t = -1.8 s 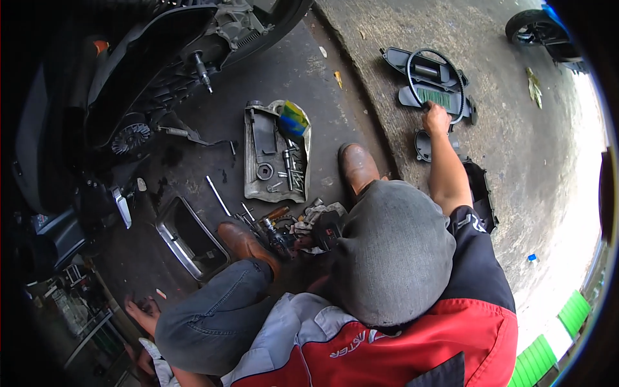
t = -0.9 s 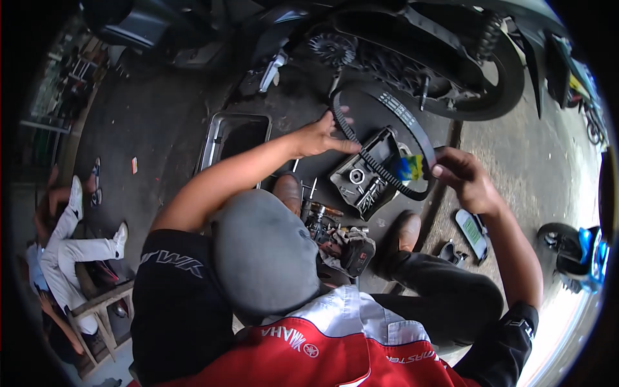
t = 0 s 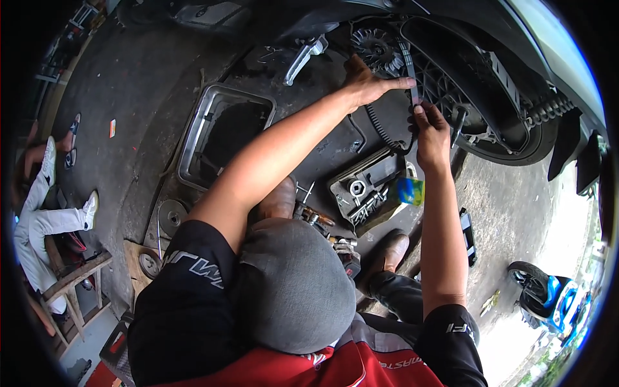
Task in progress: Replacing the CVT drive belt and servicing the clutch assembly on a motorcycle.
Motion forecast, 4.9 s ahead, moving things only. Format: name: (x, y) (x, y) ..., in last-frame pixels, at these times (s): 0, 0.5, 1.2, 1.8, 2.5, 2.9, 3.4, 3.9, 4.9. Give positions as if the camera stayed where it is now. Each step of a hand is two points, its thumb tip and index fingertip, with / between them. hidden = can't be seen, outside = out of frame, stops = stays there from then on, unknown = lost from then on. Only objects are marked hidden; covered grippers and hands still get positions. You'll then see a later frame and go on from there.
black toothed drive belt: (389, 92) (430, 103) (403, 91) (402, 88) (387, 105) (398, 96) (404, 103) (419, 105) (404, 93)
clutch and driven pulley assembly: (171, 217) (171, 217) (170, 220) (184, 222) (192, 236) (216, 222) (319, 167) (419, 141) (411, 142)
left hand: (406, 86)/(361, 56) (329, 167)/(322, 149) (197, 224)/(157, 209) (216, 218)/(200, 187) (214, 245)/(191, 210) (204, 265)/(176, 217) (304, 214)/(310, 86) (418, 158)/(391, 104) (387, 92)/(392, 104)
right hand: (414, 107)/(408, 106) (431, 150)/(437, 146) (407, 152)/(415, 156) (407, 149)/(415, 155) (389, 152)/(395, 151) (410, 148)/(421, 147) (414, 153)/(426, 148) (416, 164)/(429, 155) (435, 151)/(411, 131)

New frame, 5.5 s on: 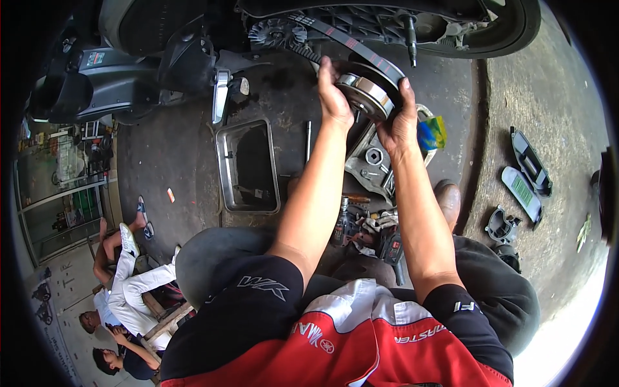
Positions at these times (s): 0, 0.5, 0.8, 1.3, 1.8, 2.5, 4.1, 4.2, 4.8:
black toothed drive belt: (346, 46) (361, 55) (363, 47) (365, 49) (367, 48) (375, 32) hidden hidden (322, 43)
clutch and driven pulley assembly: (368, 91) (377, 95) (384, 90) (382, 90) (386, 87) (405, 64) hidden (411, 37) (411, 37)
round metal clutch bell: hidden hidden hidden hidden hidden hidden (225, 288) (227, 296) (164, 230)
left hand: (321, 58)/(345, 58) (324, 51)/(351, 46) (331, 57)/(355, 55) (328, 48)/(355, 45) (326, 57)/(358, 49) (348, 35)/(376, 37) (238, 281)/(228, 287) (238, 286)/(230, 301) (199, 232)/(171, 171)
right hand: (408, 79)/(383, 74) (420, 87)/(386, 79) (426, 86)/(403, 81) (377, 118)/(418, 103) (394, 112)/(422, 91) (421, 90)/(445, 69) (398, 230)/(400, 224) (381, 235)/(385, 228) (263, 153)/(264, 152)

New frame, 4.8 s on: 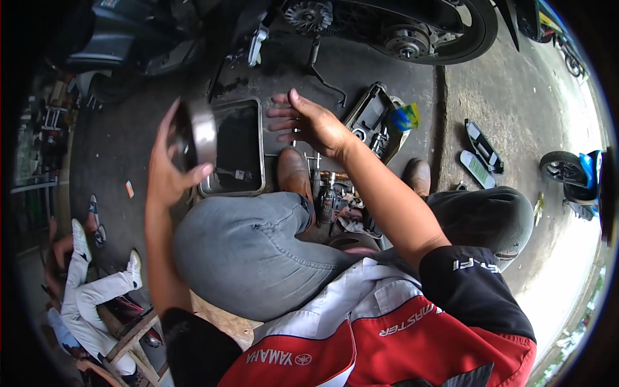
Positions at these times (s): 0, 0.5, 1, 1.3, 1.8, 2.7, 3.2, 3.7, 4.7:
round metal clutch bell: (193, 138) (400, 98) (407, 108) (402, 101) (412, 66) (405, 40) hidden hidden (403, 46)
small clutch nut: hidden hidden hidden hidden hidden hidden hidden (349, 150) (402, 56)
left hand: (214, 170)/(184, 107) (379, 53)/(341, 39) (335, 3)/(329, 17) (341, 9)/(323, 30) (342, 6)/(328, 19) (345, 14)/(335, 34) (306, 125)/(299, 103) (296, 143)/(288, 125) (294, 146)/(285, 128)
right hand: (295, 96)/(279, 108) (432, 105)/(393, 87) (439, 119)/(398, 94) (429, 114)/(400, 95) (385, 63)/(423, 76) (415, 35)/(394, 39) (383, 126)/(381, 126) (352, 156)/(350, 153) (399, 60)/(402, 63)

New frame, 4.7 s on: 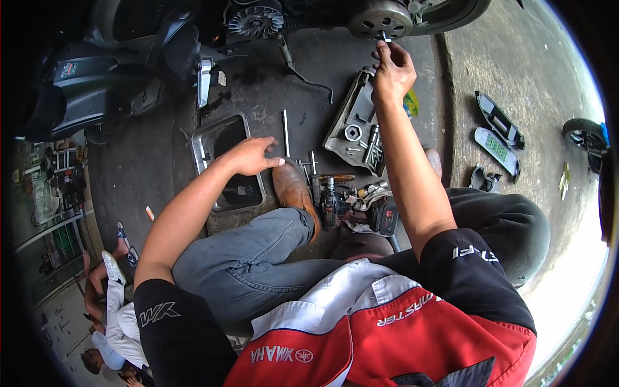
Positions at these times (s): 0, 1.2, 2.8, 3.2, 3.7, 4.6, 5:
cordless impact wrench: (356, 211) (356, 211) (370, 209) (370, 211) (387, 156) (420, 130) (419, 120)
chrome socket: hidden hidden (368, 92) (365, 89) (350, 72) (357, 76) (369, 75)
left hand: (282, 162)/(273, 141) (272, 143)/(267, 119) (359, 106)/(354, 89) (367, 95)/(367, 90) (348, 62)/(353, 68) (355, 62)/(363, 65) (368, 64)/(374, 66)
right hand: (380, 43)/(386, 45) (343, 191)/(347, 181) (353, 223)/(348, 210) (353, 228)/(347, 212) (366, 178)/(364, 166) (387, 134)/(393, 125) (386, 128)/(391, 127)

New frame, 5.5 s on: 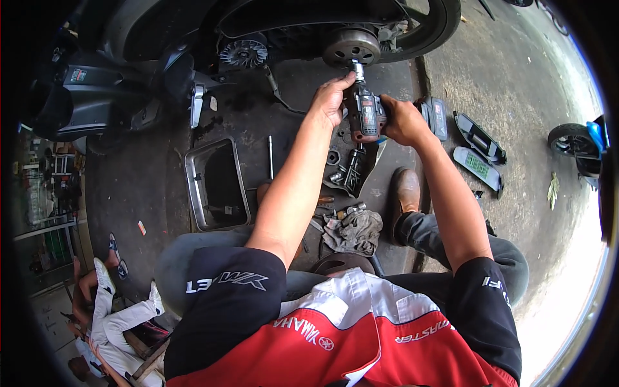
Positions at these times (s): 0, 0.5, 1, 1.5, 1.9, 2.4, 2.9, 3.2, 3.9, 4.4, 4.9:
cordless impact wrench: (377, 114) (368, 109) (371, 108) (375, 111) (374, 108) (365, 155) (328, 234) (333, 233) stops
chrome socket: (358, 71) (352, 67) (355, 67) (357, 69) (356, 67) (341, 115) hidden hidden hidden hidden hidden
left hand: (353, 72)/(359, 81) (353, 39)/(353, 52) (341, 38)/(353, 50) (342, 40)/(356, 50) (339, 40)/(355, 48) (354, 67)/(334, 85) (206, 154)/(208, 124) unknown
right hand: (383, 126)/(380, 100) (377, 122)/(370, 103) (384, 120)/(376, 103) (385, 120)/(382, 109) (385, 118)/(381, 105) (373, 172)/(369, 141) (335, 242)/(333, 230) (274, 207)/(272, 189) (65, 118)/(74, 114) (79, 35)/(86, 29) unknown

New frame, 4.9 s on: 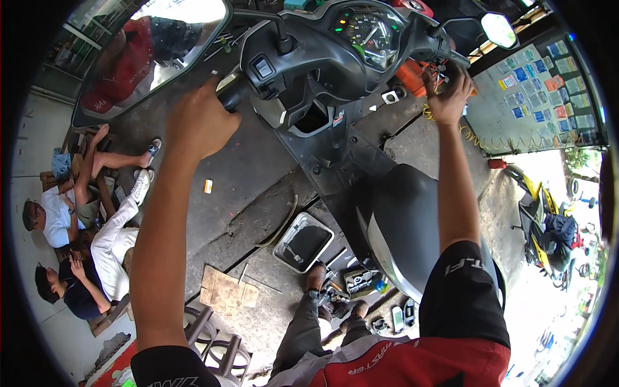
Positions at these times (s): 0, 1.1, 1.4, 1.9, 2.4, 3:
left hand: (226, 112)/(217, 83) (281, 110)/(236, 83) (280, 93)/(237, 80) (275, 101)/(231, 76) (237, 98)/(226, 88) (234, 100)/(226, 94)
right hand: (424, 75)/(447, 62) (436, 75)/(448, 45) (435, 76)/(447, 46) (436, 75)/(447, 47) (436, 70)/(449, 48) (433, 68)/(451, 46)

